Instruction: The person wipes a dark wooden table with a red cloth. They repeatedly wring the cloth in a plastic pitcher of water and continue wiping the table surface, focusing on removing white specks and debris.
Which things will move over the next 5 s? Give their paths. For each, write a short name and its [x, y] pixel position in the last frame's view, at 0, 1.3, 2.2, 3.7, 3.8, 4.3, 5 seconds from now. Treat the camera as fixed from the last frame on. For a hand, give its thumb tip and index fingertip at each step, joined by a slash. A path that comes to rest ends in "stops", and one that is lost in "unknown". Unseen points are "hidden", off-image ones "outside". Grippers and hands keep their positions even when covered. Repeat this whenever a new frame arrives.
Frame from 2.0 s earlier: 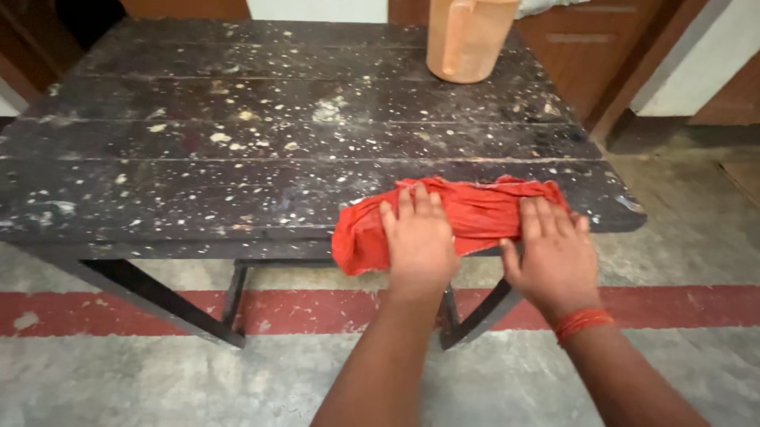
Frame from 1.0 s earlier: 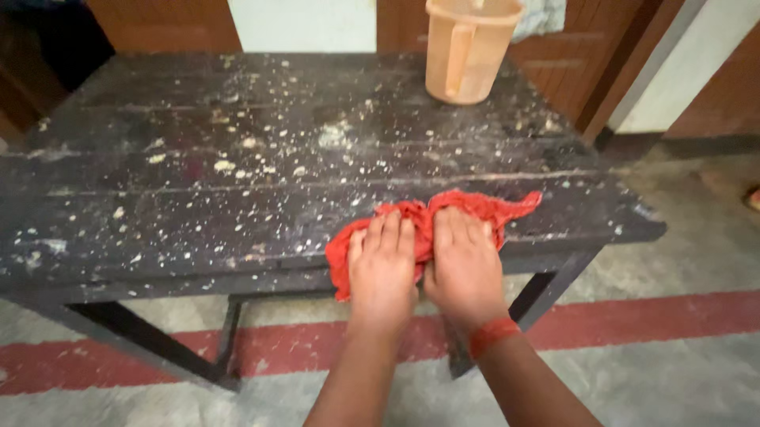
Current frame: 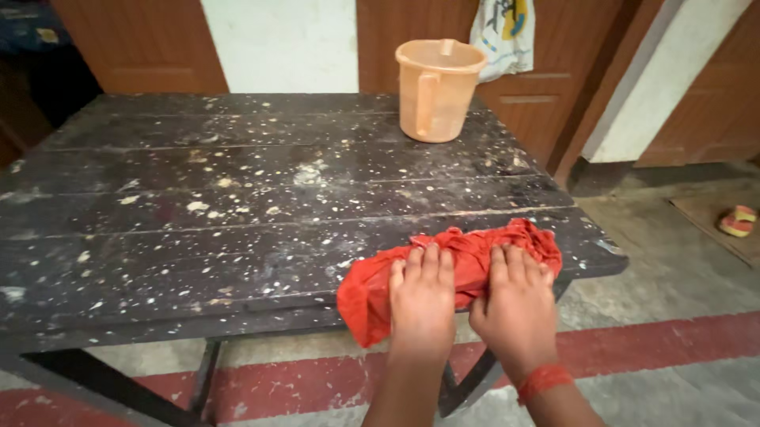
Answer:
red cloth: [457, 267] [484, 334] [459, 338] [390, 351] [397, 359] [376, 286] [365, 274]
left hand: [442, 291]/[440, 250] [462, 374]/[439, 355] [419, 345]/[419, 333] [350, 348]/[357, 339] [353, 370]/[358, 359] [299, 275]/[291, 273] [341, 266]/[340, 269]
right hand: [483, 296]/[497, 247] [512, 323]/[491, 310] [498, 328]/[481, 314] [430, 340]/[420, 337] [442, 345]/[434, 338] [433, 281]/[448, 257] [383, 277]/[381, 267]

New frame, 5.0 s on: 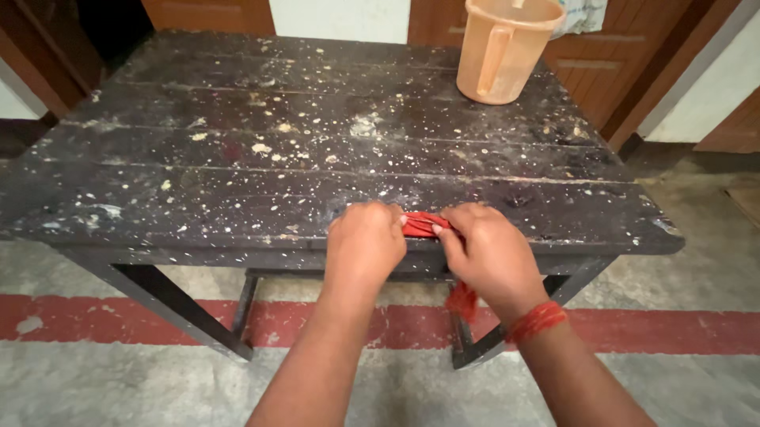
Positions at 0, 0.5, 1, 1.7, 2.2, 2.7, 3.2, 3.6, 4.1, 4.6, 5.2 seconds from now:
red cloth: [423, 225] [396, 272] [492, 272] [412, 296] [384, 374] [144, 365] [335, 386] outside [331, 311] [310, 214] [388, 217]
left hand: [399, 216]/[396, 219] [405, 182]/[409, 209] [396, 207]/[381, 205] outside/[375, 66] [157, 161]/[173, 140] unknown
right hand: [442, 229]/[440, 220] [425, 253]/[433, 267] [483, 187]/[455, 202] [530, 145]/[533, 153] unknown

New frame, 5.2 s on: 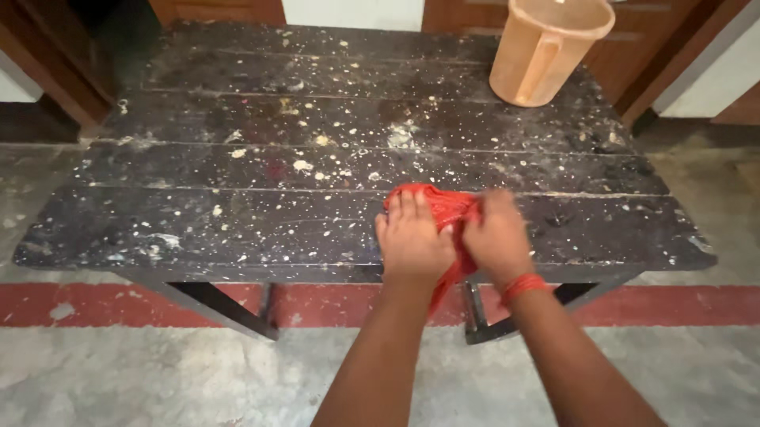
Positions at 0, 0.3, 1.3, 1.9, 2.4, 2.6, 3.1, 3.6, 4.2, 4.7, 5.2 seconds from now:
red cloth: [446, 231] [448, 222] [441, 220] [430, 220] [420, 202] [422, 193] [417, 197] [423, 208] [454, 205] [540, 211] [534, 213]
left hand: [447, 226]/[415, 187] [448, 225]/[420, 193] [439, 221]/[414, 195] [427, 210]/[408, 185] [417, 190]/[397, 168] [417, 190]/[398, 167] [417, 189]/[399, 169] [420, 189]/[403, 168] [459, 194]/[428, 169] [550, 203]/[521, 170] [541, 205]/[513, 176]
right hand: [476, 210]/[484, 189] [460, 227]/[475, 197] [454, 228]/[466, 198] [438, 213]/[450, 183] [429, 195]/[434, 165] [427, 194]/[434, 163] [427, 194]/[436, 165] [432, 190]/[440, 163] [465, 196]/[473, 164] [554, 203]/[566, 175] [551, 201]/[566, 177]

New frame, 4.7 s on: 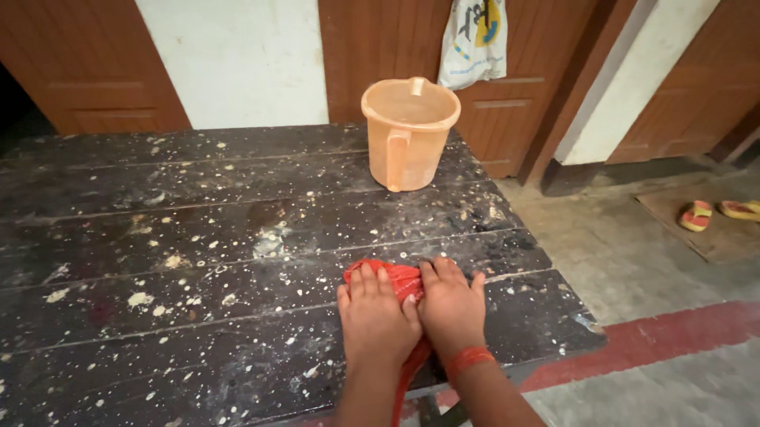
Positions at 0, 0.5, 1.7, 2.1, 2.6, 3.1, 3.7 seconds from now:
red cloth: [405, 308] [398, 313] [231, 365] [142, 380] [86, 393] [90, 384] [90, 392]
left hand: [409, 300]/[378, 267] [400, 304]/[370, 274] [222, 351]/[194, 320] [129, 360]/[104, 332] [74, 366]/[44, 342] [78, 363]/[46, 339] [86, 364]/[54, 338]
right hand: [419, 296]/[427, 263] [414, 296]/[425, 266] [249, 345]/[261, 307] [155, 358]/[176, 319] [101, 364]/[123, 323] [114, 380]/[131, 329] [109, 380]/[126, 334]

